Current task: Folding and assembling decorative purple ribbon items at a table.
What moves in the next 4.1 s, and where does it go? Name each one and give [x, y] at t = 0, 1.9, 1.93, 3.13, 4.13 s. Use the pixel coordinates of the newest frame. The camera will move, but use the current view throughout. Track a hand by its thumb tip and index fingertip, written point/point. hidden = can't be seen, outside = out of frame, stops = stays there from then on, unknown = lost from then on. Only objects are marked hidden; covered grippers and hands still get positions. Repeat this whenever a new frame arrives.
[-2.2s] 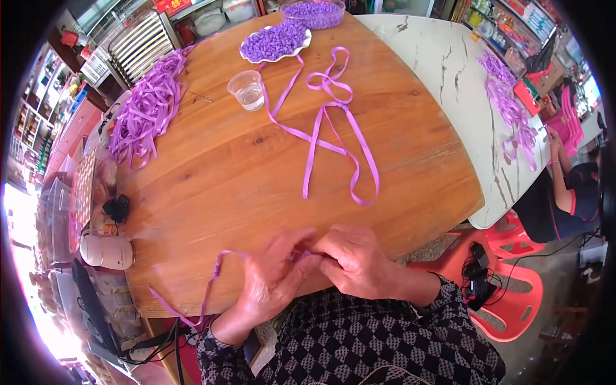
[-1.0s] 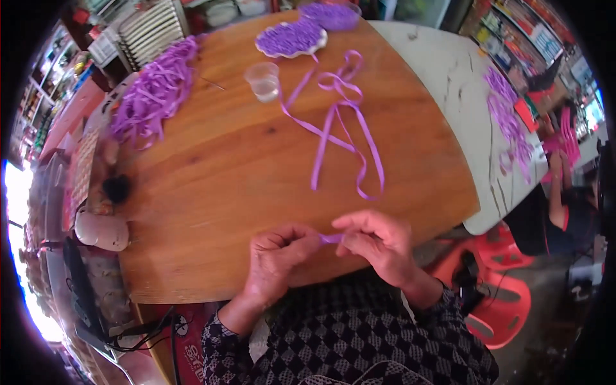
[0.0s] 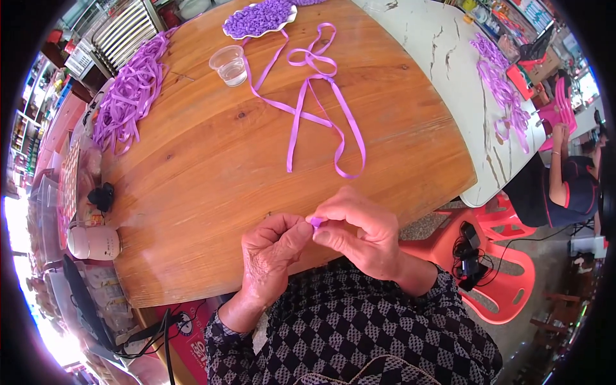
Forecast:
purple ribbon with clasp: [316, 222] [323, 241] [322, 241] [325, 239] [329, 240]
left hand: [303, 224]/[309, 228] [317, 239]/[315, 234] [315, 238]/[314, 234] [313, 232]/[310, 234] [321, 242]/[321, 241]
right hand: [319, 234]/[320, 215] [321, 248]/[317, 227] [321, 248]/[318, 228] [336, 237]/[330, 214] [337, 241]/[337, 227]

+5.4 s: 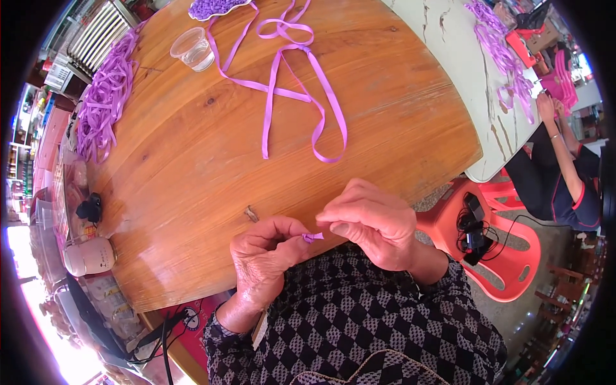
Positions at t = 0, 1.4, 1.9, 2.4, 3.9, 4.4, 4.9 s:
purple ribbon with clasp: [311, 237] [318, 244] [318, 237] [320, 239] [330, 246] [329, 257] [308, 243]
left hand: [307, 237]/[303, 230] [310, 245]/[310, 240] [308, 238]/[314, 234] [315, 245]/[316, 240] [317, 255]/[314, 248] [323, 259]/[318, 253] [300, 257]/[294, 254]
right hand: [329, 232]/[328, 218] [327, 235]/[325, 231] [319, 242]/[315, 227] [332, 237]/[329, 231] [341, 252]/[348, 241] [342, 259]/[348, 253] [359, 251]/[360, 235]

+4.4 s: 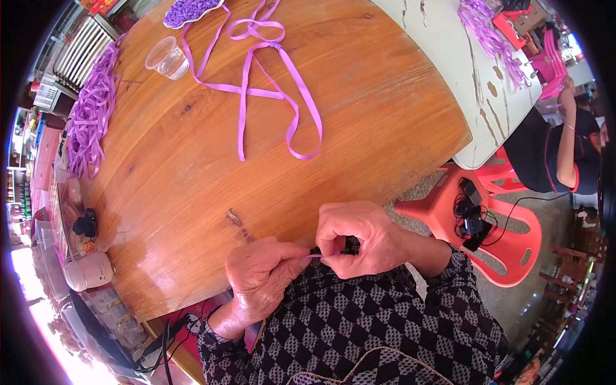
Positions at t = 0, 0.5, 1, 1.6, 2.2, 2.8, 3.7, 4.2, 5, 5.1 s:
purple ribbon with clasp: [314, 256] [291, 243] [307, 266] [324, 213] [266, 264] [290, 229] [277, 233] [282, 191] [270, 163] [261, 169]
left hand: [308, 258]/[303, 253] [284, 258]/[278, 254] [298, 274]/[289, 270] [250, 289]/[249, 281] [262, 276]/[274, 274] [210, 258]/[221, 268] [185, 251]/[209, 253] [146, 261]/[149, 262] [110, 244]/[112, 235] [108, 243]/[109, 233]
right hand: [327, 258]/[332, 251] [344, 248]/[343, 232] [326, 260]/[326, 258] [445, 104]/[438, 101] [284, 284]/[255, 248] [355, 207]/[357, 195] [346, 211]/[342, 196] [458, 116]/[456, 111] [483, 95]/[476, 82] [482, 94]/[475, 79]

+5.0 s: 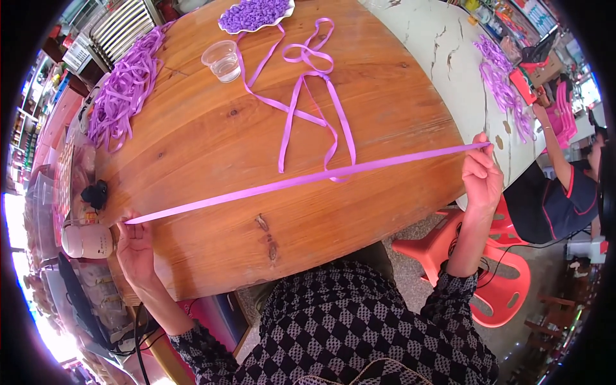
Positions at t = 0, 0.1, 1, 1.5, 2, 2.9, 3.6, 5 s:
purple ribbon with clasp: [308, 179] [299, 182] [304, 222] [292, 226] [300, 223] stops
left hand: [117, 222]/[122, 214] [115, 221]/[118, 211] [234, 225]/[241, 211] [190, 228]/[195, 221] [293, 244]/[289, 233] [298, 247]/[294, 237] [302, 247]/[296, 238] [303, 253]/[301, 249]
right hand: [488, 147]/[484, 135] [487, 146]/[483, 132] [359, 207]/[348, 186] [404, 176]/[400, 174] [319, 247]/[303, 239] [316, 246]/[320, 240] [312, 247]/[314, 236] [318, 253]/[311, 247]

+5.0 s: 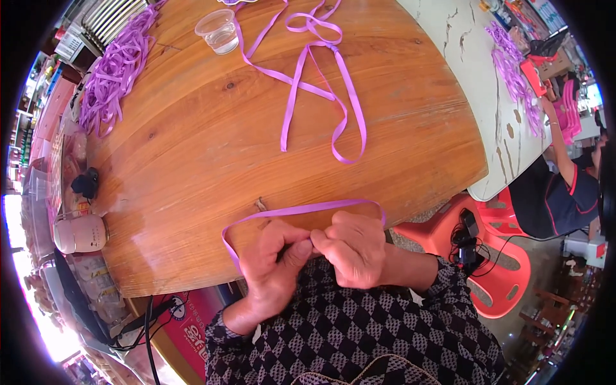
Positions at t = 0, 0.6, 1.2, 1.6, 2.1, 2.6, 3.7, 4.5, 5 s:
purple ribbon with clasp: [300, 209] [309, 213] [347, 103] [343, 51] [331, 66] outside [151, 197] [112, 228] [122, 197]
purple ribbon with clasp: [314, 21] [314, 21] [314, 21] [314, 21] [318, 38] outside [132, 164] [106, 178] [105, 176]
purple ribbon strip: [348, 84] [348, 84] [348, 84] [348, 84] [348, 84] [348, 84] [348, 84] [326, 128] [326, 136]
left hand: [308, 242]/[306, 237] [207, 247]/[214, 255] [241, 181]/[237, 179] [292, 111]/[292, 107] [291, 112]/[288, 107] [268, 73]/[262, 61] [100, 132]/[103, 138] [144, 171]/[128, 151] [123, 159]/[117, 151]
right hand: [324, 241]/[317, 236] [428, 150]/[416, 140] [424, 53]/[418, 50] outside [306, 17]/[312, 17] outside [244, 49]/[247, 49] [321, 128]/[342, 115] [318, 109]/[329, 109]

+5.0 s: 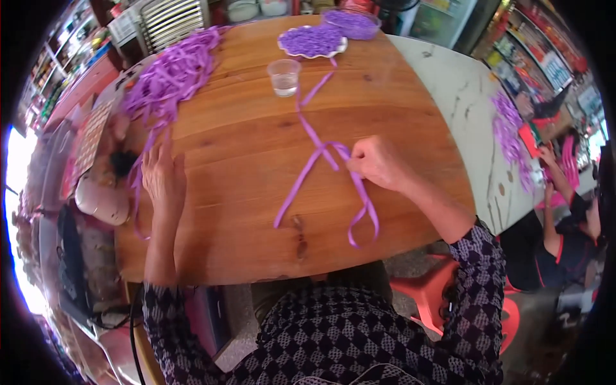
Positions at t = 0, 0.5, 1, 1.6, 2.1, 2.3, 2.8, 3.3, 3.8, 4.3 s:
purple ribbon strip: [357, 181] [316, 223] [335, 247] [312, 223] [305, 190] [341, 227] [328, 237] [323, 237] [323, 242] [318, 238]
left hand: [177, 153]/[174, 143] [316, 193]/[329, 203] [333, 212]/[330, 191] [298, 211]/[301, 219] [309, 215]/[310, 174] [339, 245]/[341, 216] [343, 255]/[347, 249] [336, 256]/[335, 243] [327, 244]/[324, 227] [318, 233]/[314, 236]
right hand: [353, 160]/[360, 161] [324, 233]/[328, 232] [343, 197]/[343, 201] [376, 183]/[376, 179] [341, 241]/[341, 234] [346, 244]/[348, 236] [344, 228]/[346, 231] [339, 224]/[341, 222] [331, 218]/[331, 221] [341, 237]/[335, 224]

